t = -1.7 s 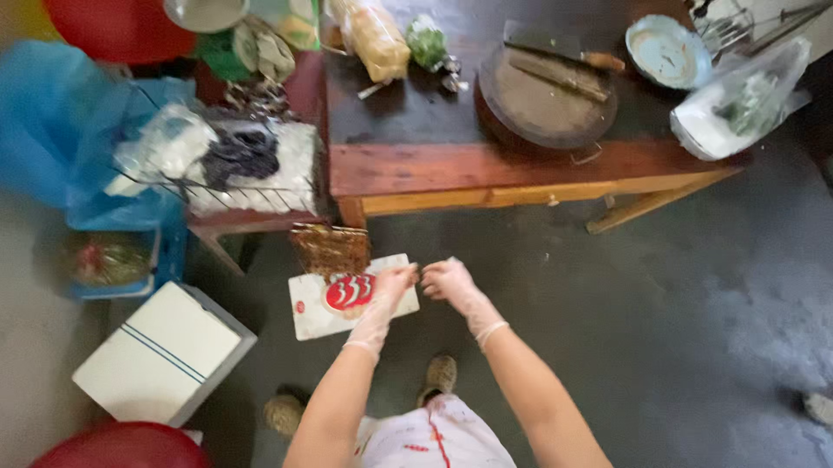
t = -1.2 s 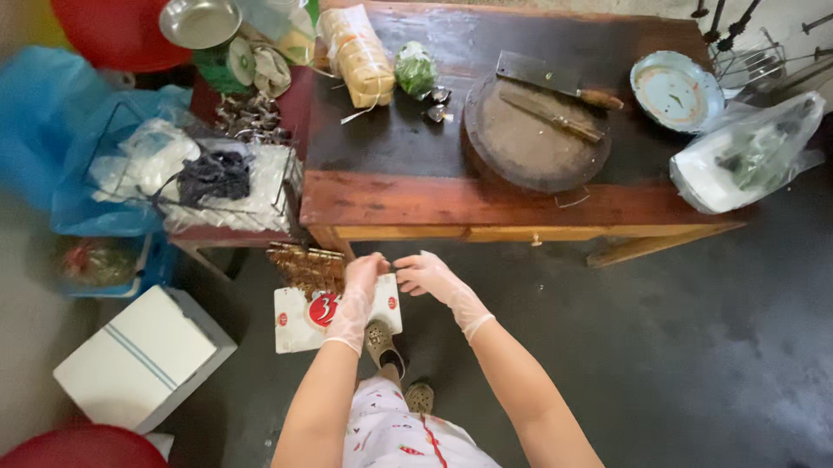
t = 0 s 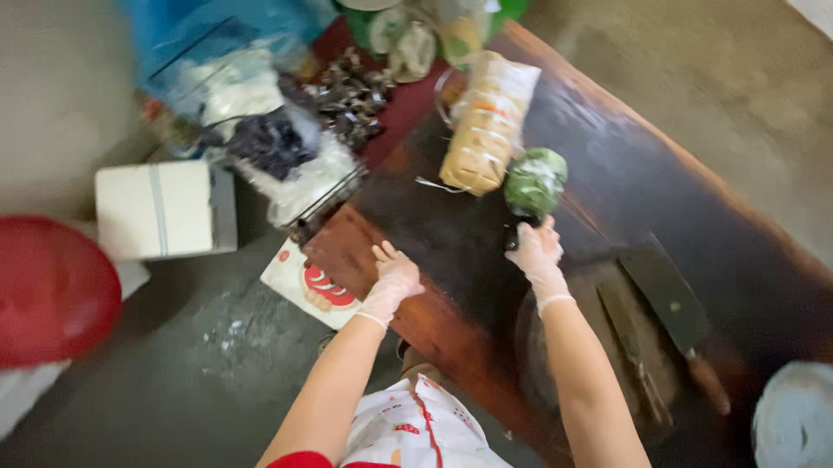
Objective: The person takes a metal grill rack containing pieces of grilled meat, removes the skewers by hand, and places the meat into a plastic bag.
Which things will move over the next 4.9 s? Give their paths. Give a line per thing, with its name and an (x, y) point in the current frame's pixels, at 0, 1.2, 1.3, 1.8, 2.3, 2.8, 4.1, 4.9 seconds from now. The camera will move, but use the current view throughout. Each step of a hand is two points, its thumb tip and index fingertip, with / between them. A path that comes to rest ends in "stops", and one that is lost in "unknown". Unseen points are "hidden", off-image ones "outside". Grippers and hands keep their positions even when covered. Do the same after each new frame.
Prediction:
small dark sauce packets: (518, 234) (173, 350) (162, 337) (133, 295) (167, 264) (163, 230) stops
left hand: (422, 289)/(397, 248) (125, 405)/(133, 410) (97, 413)/(108, 408) (86, 388)/(98, 383) (95, 351)/(111, 351) (95, 378)/(109, 378) (280, 433)/(289, 428) (372, 310)/(376, 310)
right hand: (508, 258)/(520, 233) (159, 363)/(160, 350) (149, 325)/(156, 329) (121, 287)/(136, 288) (163, 269)/(178, 269) (174, 295)/(186, 289) (346, 450)/(333, 423) (460, 325)/(434, 307)

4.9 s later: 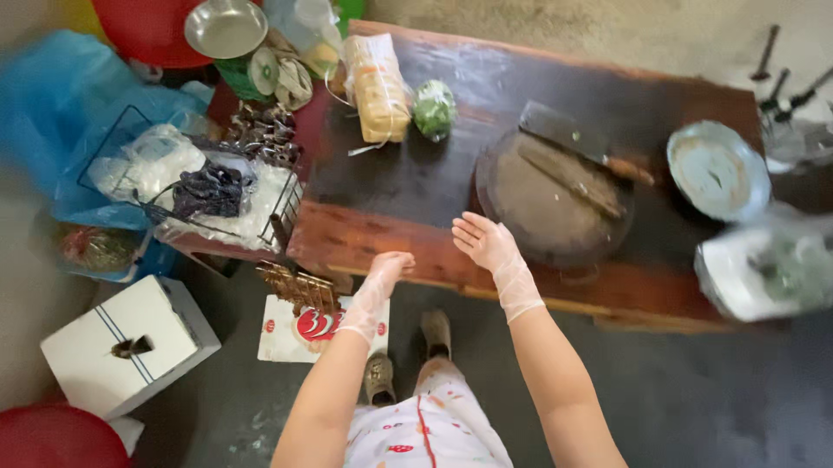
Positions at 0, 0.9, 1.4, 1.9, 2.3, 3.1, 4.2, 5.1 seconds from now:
small bag of green herbs: (433, 109) (475, 122) (370, 170) (247, 301) (202, 306) (148, 307) stops
clear plastic bag with foam box and greens: (768, 270) (768, 270) (768, 270) (768, 270) (768, 270) (768, 270) (768, 270) outside
left hand: (410, 255)/(413, 256) (362, 250)/(364, 251) (300, 296)/(318, 292) (161, 440)/(168, 428) outside/(129, 452) (229, 321)/(238, 320) (559, 237)/(565, 242) (685, 207)/(676, 211)
right hand: (496, 215)/(465, 215) (469, 124)/(478, 113) (367, 183)/(382, 167) (209, 317)/(214, 300) (156, 320)/(161, 308) (318, 303)/(321, 299) (705, 260)/(685, 257) outside

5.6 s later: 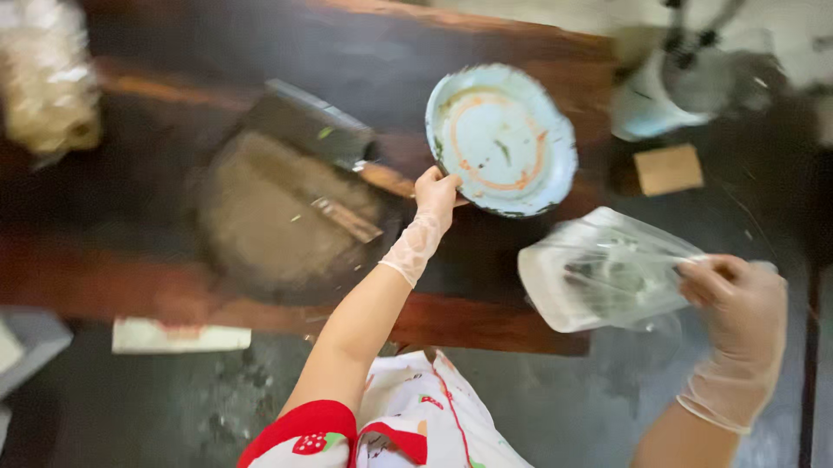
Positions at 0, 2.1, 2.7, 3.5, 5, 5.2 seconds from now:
light blue enamel plate: (501, 140) (79, 276) stops
clear plastic bag with foam box and greens: (605, 273) hidden hidden (475, 342) stops
metal grill rack with grilled meat: (129, 319) (129, 319) (148, 359) outside (53, 298) (45, 299)
left hand: (456, 178)/(456, 175) (135, 372)/(149, 367) (111, 455)/(130, 443) outside (244, 439)/(246, 422) (237, 420)/(246, 411)
right hand: (684, 265)/(681, 278) (48, 306)/(65, 302) (123, 438)/(127, 445) outside outside (217, 460)/(229, 458)

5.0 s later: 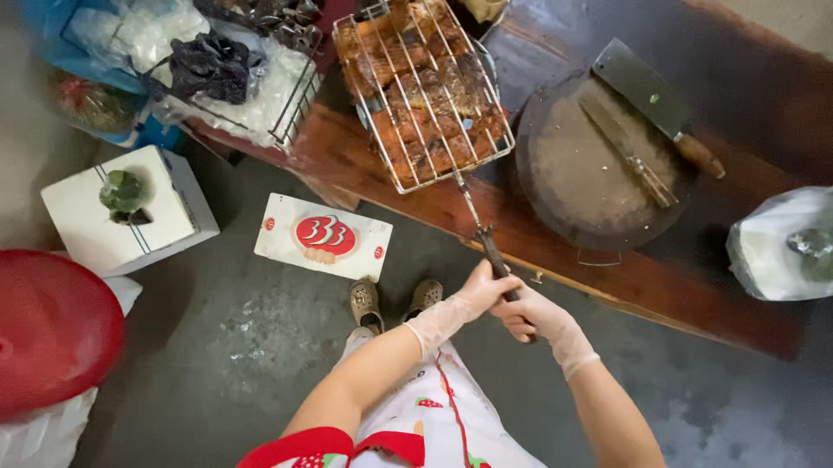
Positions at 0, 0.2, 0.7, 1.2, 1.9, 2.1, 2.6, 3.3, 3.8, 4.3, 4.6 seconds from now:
left hand: (517, 284)/(505, 274) (484, 275)/(483, 272) (365, 124)/(365, 128) (464, 184)/(462, 187) (472, 194)/(462, 201) (463, 191)/(460, 198) (476, 190)/(472, 186) (479, 199)/(475, 192) (474, 183)/(471, 181) (463, 202)/(465, 202) (454, 183)/(457, 182)
right hand: (496, 310)/(508, 305) (481, 299)/(490, 300) (527, 247)/(528, 259) (485, 199)/(480, 187) (465, 171)/(472, 176) (505, 170)/(508, 173) (474, 205)/(481, 210) (482, 173)/(484, 184) (478, 188)/(487, 187) (464, 157)/(463, 160) (465, 170)/(470, 171)

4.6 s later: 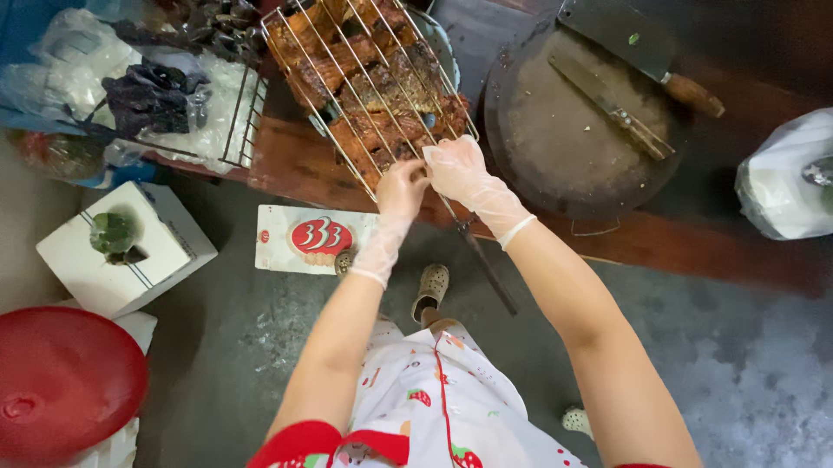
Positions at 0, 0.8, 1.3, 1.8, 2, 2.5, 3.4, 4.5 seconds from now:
metal grill rack with grilled meat: (368, 91) (381, 92) (374, 92) (369, 94) (364, 95) (365, 83) (392, 83) (393, 101)
left hand: (426, 181)/(429, 179) (412, 159)/(412, 158) (392, 154)/(392, 158) (370, 144)/(367, 148) (373, 154)/(371, 153) (420, 145)/(425, 141) (450, 189)/(450, 185) (459, 190)/(463, 192)
right hand: (431, 169)/(436, 168) (459, 198)/(467, 200) (458, 195)/(462, 195) (435, 202)/(440, 199) (429, 190)/(437, 190) (448, 182)/(447, 179) (518, 167)/(513, 160) (471, 162)/(458, 152)

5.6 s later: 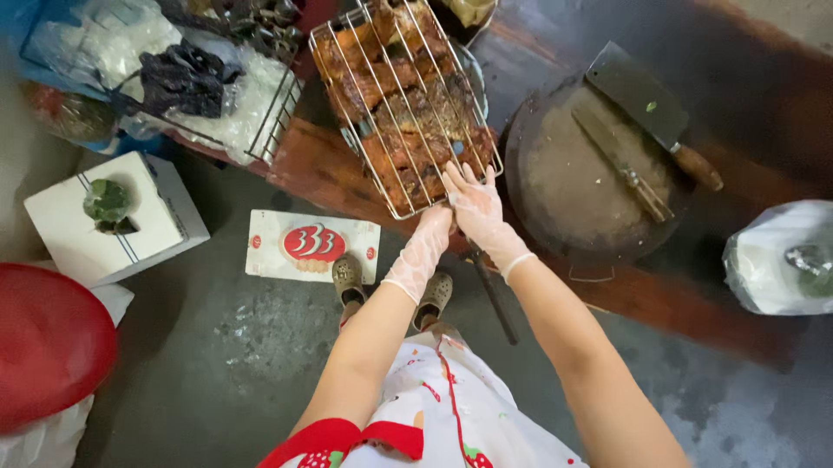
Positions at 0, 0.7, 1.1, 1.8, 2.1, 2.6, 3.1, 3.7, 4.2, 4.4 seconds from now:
metal grill rack with grilled meat: (405, 107) (401, 110) (398, 118) (400, 119) (398, 117) (398, 120) (409, 121) (420, 106) stops
left hand: (457, 202)/(461, 203) (462, 218)/(467, 207) (465, 223)/(463, 211) (470, 227)/(467, 214) (468, 227)/(464, 211) (466, 228)/(462, 218) (473, 229)/(470, 217) (477, 216)/(481, 211) (481, 215)/(486, 209) (470, 204)/(478, 201)
right hand: (455, 192)/(445, 169) (439, 174)/(431, 155) (448, 131)/(438, 108) (457, 140)/(444, 114) (452, 135)/(444, 106) (455, 130)/(447, 119) (434, 123)/(421, 101) (361, 120)/(354, 98) (362, 119)/(360, 121) (364, 119)/(359, 105)

